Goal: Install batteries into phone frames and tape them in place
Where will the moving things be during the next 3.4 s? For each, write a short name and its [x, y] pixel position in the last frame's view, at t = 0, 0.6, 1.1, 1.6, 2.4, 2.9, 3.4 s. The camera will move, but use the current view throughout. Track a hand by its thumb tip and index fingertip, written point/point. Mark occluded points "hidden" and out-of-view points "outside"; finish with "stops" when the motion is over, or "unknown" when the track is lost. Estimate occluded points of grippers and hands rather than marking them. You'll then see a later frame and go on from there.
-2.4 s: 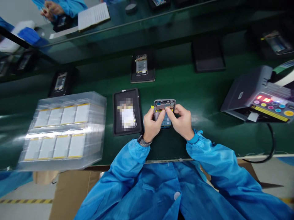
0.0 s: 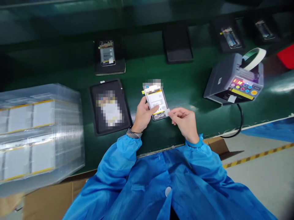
phone frame with white battery: [156, 101] [155, 100] [154, 100] [157, 101] [153, 94] [163, 62] [163, 45]
small piece of white tape: [167, 112] [162, 112] [161, 112] [160, 112] hidden hidden hidden
left hand: [161, 106]/[153, 97] [160, 105]/[153, 97] [160, 106]/[152, 97] [161, 106]/[154, 96] [159, 100]/[150, 90] [170, 66]/[162, 61] [166, 44]/[159, 42]
right hand: [169, 113]/[171, 115] [163, 111]/[165, 113] [161, 111]/[165, 112] [159, 108]/[161, 109] [153, 104]/[156, 105] [169, 86]/[167, 94] [169, 88]/[168, 96]

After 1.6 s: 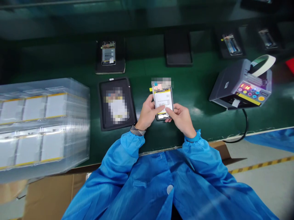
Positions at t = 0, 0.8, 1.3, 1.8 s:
phone frame with white battery: [163, 101] [160, 94] [171, 64] [172, 48]
left hand: [167, 106]/[160, 96] [166, 99]/[157, 90] [178, 68]/[170, 63] [174, 47]/[168, 44]
right hand: [166, 108]/[167, 109] [160, 103]/[162, 104] [176, 87]/[173, 95] [175, 89]/[174, 97]

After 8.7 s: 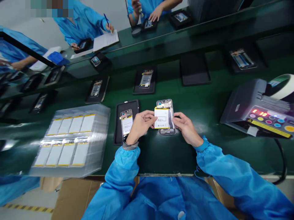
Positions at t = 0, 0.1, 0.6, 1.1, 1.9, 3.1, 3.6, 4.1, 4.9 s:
open phone frame: [166, 117] [166, 117] [167, 115] [166, 116] [166, 123] [163, 124] stops
white battery with yellow edges: [162, 119] [162, 119] [164, 118] [166, 119] [166, 126] [164, 128] stops
left hand: [160, 119]/[157, 116] [161, 119]/[157, 116] [161, 118]/[158, 115] [161, 120]/[159, 117] [166, 117]/[166, 123] [165, 120]/[164, 123] stops
right hand: [172, 119]/[173, 117] [172, 119]/[173, 117] [173, 118]/[174, 116] [173, 119]/[173, 117] [168, 120]/[170, 120] [166, 119]/[172, 126] [167, 120]/[174, 127] [168, 120]/[171, 126] [168, 121]/[175, 129]

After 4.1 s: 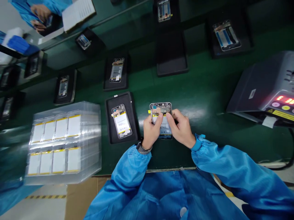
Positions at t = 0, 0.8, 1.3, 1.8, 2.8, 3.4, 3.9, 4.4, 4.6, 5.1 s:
open phone frame: [161, 120] [162, 121] [163, 122] [164, 122] [164, 123] [165, 120] [167, 115] stops
left hand: [164, 114]/[162, 119] [163, 115]/[162, 120] [165, 116]/[163, 121] [164, 117]/[163, 120] [165, 117]/[163, 120] [165, 117]/[163, 117] [169, 124]/[166, 120] [167, 124]/[166, 123] stops
right hand: [167, 115]/[171, 121] [167, 117]/[175, 124] [167, 118]/[174, 124] [167, 117]/[173, 124] [166, 118]/[175, 125] [167, 117]/[175, 125] [167, 112]/[168, 115] [166, 113]/[164, 113] stops

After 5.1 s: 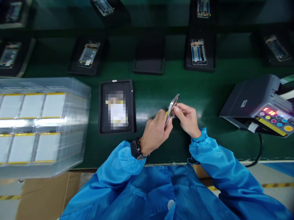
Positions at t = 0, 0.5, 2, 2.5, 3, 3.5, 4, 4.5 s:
open phone frame: [172, 109] [167, 112] [169, 109] [168, 108] [168, 109] [168, 110] [170, 110] [152, 98]
white battery with yellow edges: hidden [167, 114] [170, 111] [168, 111] [168, 112] [169, 112] [170, 112] [152, 100]
small piece of white tape: [253, 127] [253, 127] [181, 122] [175, 121] [173, 122] [173, 123] hidden hidden
left hand: [171, 119]/[169, 119] [169, 111]/[166, 106] [169, 110]/[170, 105] [169, 109]/[169, 104] [169, 110]/[169, 105] [168, 110]/[169, 105] [169, 111]/[169, 105] [152, 98]/[151, 92]
right hand: [174, 108]/[169, 109] [189, 110]/[185, 110] [182, 124]/[183, 125] [175, 122]/[177, 124] [174, 122]/[176, 125] [170, 125]/[176, 124] [171, 120]/[172, 126] [153, 106]/[160, 116]

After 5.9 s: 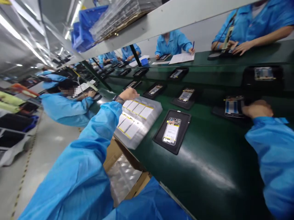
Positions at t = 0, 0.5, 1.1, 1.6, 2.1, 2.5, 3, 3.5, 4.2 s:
open phone frame: hidden [246, 106] [243, 116] [220, 141] [217, 141] [215, 141] [220, 149] stops
white battery with yellow edges: hidden [117, 120] [124, 124] [201, 137] [213, 142] [213, 143] [215, 154] [214, 155] [214, 157]
left hand: [141, 95]/[139, 97] [126, 116]/[120, 118] [127, 126]/[125, 127] [196, 133]/[191, 129] [208, 140]/[207, 137] [210, 140]/[205, 136] [219, 144]/[215, 147] [219, 145]/[214, 148] [219, 148]/[213, 150]

